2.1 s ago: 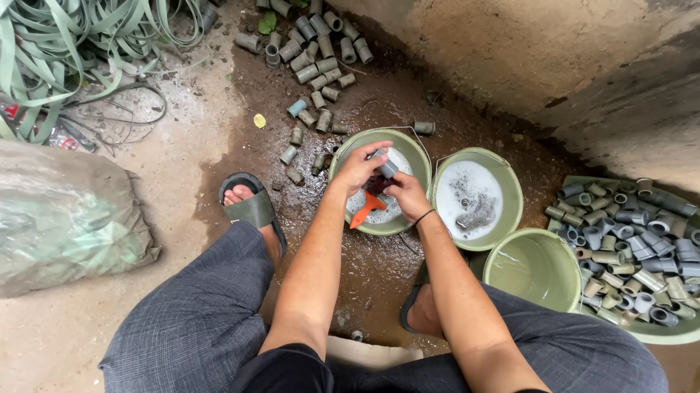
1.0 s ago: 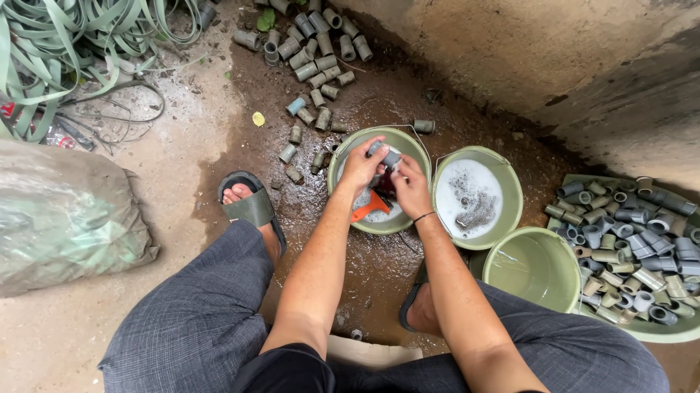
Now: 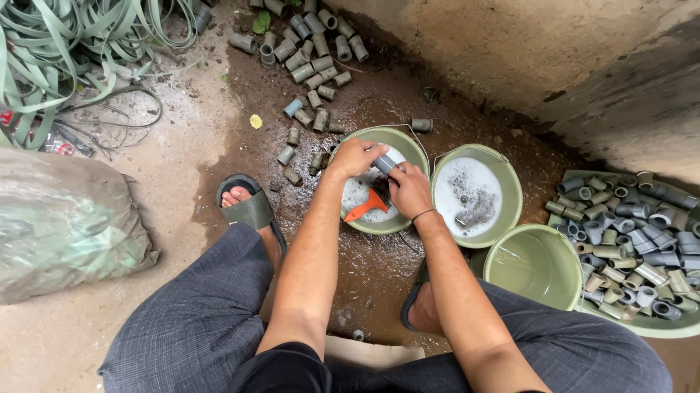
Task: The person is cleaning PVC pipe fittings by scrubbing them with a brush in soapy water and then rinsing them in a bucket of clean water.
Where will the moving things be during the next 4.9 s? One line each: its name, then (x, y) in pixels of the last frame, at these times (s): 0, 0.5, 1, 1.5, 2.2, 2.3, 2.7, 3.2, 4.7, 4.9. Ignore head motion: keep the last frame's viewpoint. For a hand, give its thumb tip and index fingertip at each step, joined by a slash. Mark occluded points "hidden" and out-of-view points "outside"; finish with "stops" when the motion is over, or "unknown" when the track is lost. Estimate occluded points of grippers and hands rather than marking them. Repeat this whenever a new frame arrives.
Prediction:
maroon scrubbing cloth: (383, 188) (387, 188) (390, 188) (388, 186) (388, 186) (389, 185) (390, 187) (383, 185) (398, 178) (396, 185)
left hand: (389, 147)/(383, 148) (387, 161)/(391, 147) (391, 150)/(389, 139) (399, 146)/(387, 160) (402, 144)/(387, 159) (399, 155)/(392, 153) (391, 160)/(392, 139) (389, 151)/(392, 132) (389, 179)/(400, 156) (397, 160)/(406, 151)

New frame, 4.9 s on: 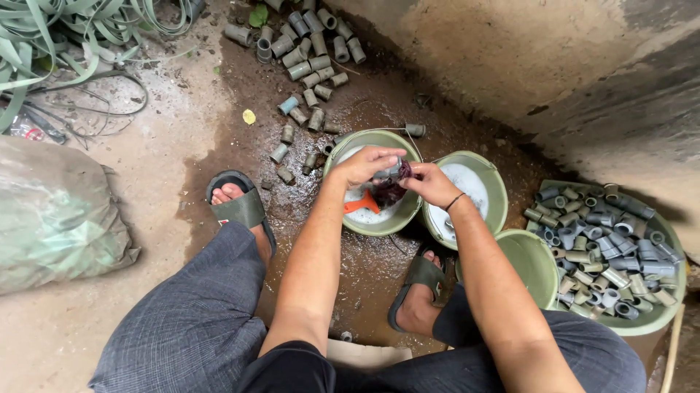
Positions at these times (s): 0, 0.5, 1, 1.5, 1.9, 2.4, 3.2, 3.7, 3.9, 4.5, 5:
gray PVC pipe fitting: (390, 169) (393, 158) (394, 152) (392, 147) (393, 148) (392, 152) (388, 152) (393, 150) (382, 155) stops
maroon scrubbing cloth: (393, 186) (394, 188) (394, 187) (391, 186) (388, 189) (389, 190) (383, 190) (389, 191) (382, 190) (373, 177) (386, 196)
left hand: (397, 160)/(405, 152) (410, 150)/(404, 137) (390, 147)/(394, 132) (394, 146)/(392, 125) (392, 147)/(392, 123) (395, 151)/(392, 127) (397, 139)/(377, 121) (396, 150)/(392, 123) (399, 148)/(383, 143) (367, 152)/(355, 169) (383, 162)/(385, 145)
right hand: (400, 184)/(397, 181) (396, 169)/(393, 174) (399, 170)/(393, 170) (389, 173)/(387, 167) (389, 177)/(387, 163) (385, 182)/(384, 166) (385, 180)/(384, 168) (390, 179)/(388, 165) (387, 188)/(387, 175) (371, 190)/(368, 174) (387, 184)/(381, 170)

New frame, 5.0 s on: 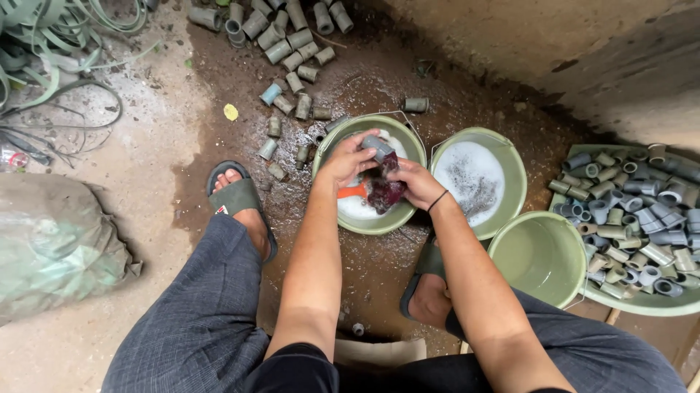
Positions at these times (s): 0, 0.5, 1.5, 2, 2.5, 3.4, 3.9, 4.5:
gray PVC pipe fitting: (377, 148) (380, 146) (377, 148) (436, 152) hidden hidden (468, 159) (499, 169)
maroon scrubbing cloth: (385, 187) (385, 184) (406, 170) stops
gray scrubbing cloth: (479, 196) (479, 196) (479, 196) (465, 204) (509, 177) (520, 180) (488, 191) (488, 192)
left hand: (377, 152)/(378, 131) (382, 142)/(374, 132) (370, 127)/(383, 140) (449, 132)/(439, 124) (482, 186)/(469, 178) (490, 166)/(488, 147) (472, 170)/(475, 139) (496, 183)/(521, 154)
right hand: (385, 175)/(378, 158) (382, 178)/(376, 161) (458, 184)/(444, 180) (467, 180)/(458, 181) (498, 173)/(512, 151) (519, 181)/(516, 173) (479, 179)/(476, 175) (471, 200)/(477, 193)

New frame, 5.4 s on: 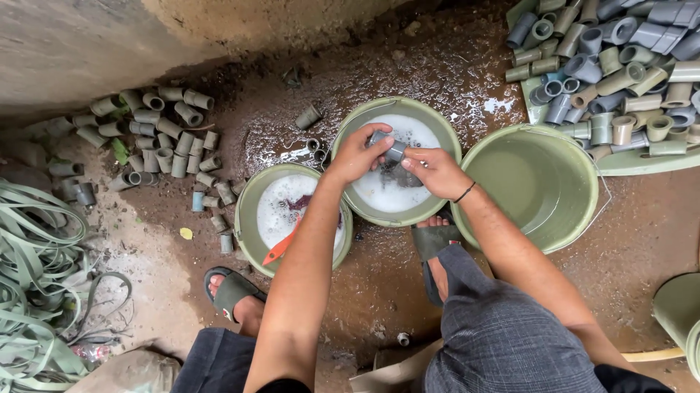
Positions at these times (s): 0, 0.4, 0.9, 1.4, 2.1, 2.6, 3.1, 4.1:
left hand: (392, 140)/(392, 130) (395, 126)/(389, 132) (395, 142)/(398, 120) (388, 162)/(398, 134) (392, 124)/(386, 145) (395, 125)/(379, 157) (400, 139)/(389, 132) (396, 158)/(393, 119)
right hand: (402, 162)/(396, 155) (403, 160)/(397, 156) (395, 183)/(387, 160) (396, 182)/(391, 169) (396, 179)/(397, 170) (399, 179)/(401, 173) (402, 177)/(396, 164) (401, 181)/(399, 169)

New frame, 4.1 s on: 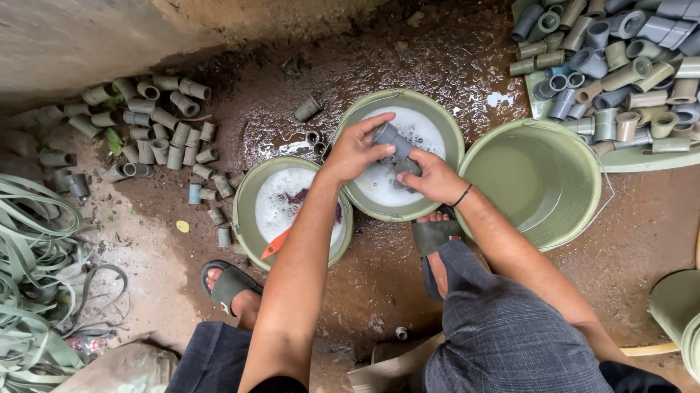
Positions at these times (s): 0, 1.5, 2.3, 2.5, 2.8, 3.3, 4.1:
gray scrubbing cloth: (407, 169) (402, 159) (410, 161) (406, 155) (411, 152) (412, 143) (408, 151)
left hand: (395, 153)/(393, 114) (386, 159)/(384, 156) (386, 137)/(398, 124) (378, 119)/(394, 132) (384, 144)/(385, 123) (388, 147)/(385, 124) (375, 117)/(389, 156)
right hand: (400, 177)/(398, 165) (404, 162)/(406, 160) (404, 164)/(397, 158) (394, 168)/(395, 158) (399, 152)/(398, 149) (399, 149)/(400, 150) (396, 157)/(396, 149)

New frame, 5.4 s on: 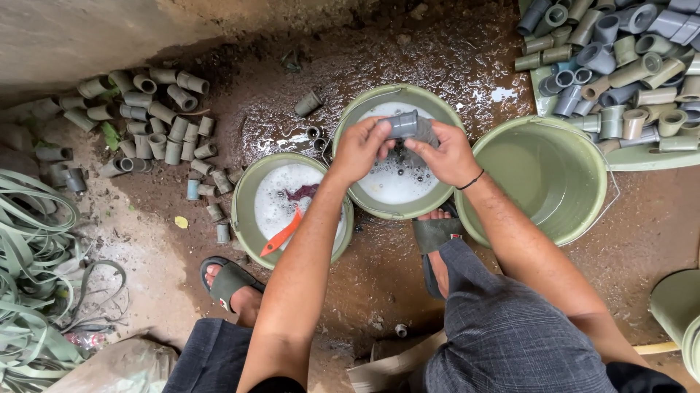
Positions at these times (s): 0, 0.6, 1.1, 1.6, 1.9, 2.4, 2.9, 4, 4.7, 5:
gray PVC pipe fitting: (399, 126) (388, 138) (396, 129) (402, 125) (390, 141) (391, 137) (392, 132) (402, 128) (383, 140) (385, 139)
gray scrubbing cloth: (421, 134) (409, 146) (414, 143) (419, 140) (407, 152) (400, 154) (409, 138) (420, 139) (411, 144) (409, 146)
left hand: (387, 123)/(395, 127) (376, 116)/(383, 148) (397, 131)/(389, 113) (406, 138)/(390, 102) (381, 117)/(388, 150) (396, 154)/(389, 140) (398, 144)/(401, 113) (397, 141)/(396, 111) (371, 111)/(382, 144) (370, 120)/(379, 145)
right hand: (404, 143)/(404, 137) (392, 156)/(394, 148) (402, 143)/(404, 141) (410, 135)/(409, 132) (401, 160)/(401, 149) (408, 162)/(413, 167) (418, 149)/(408, 132) (406, 141)/(407, 142) (396, 151)/(412, 154) (400, 153)/(408, 151)

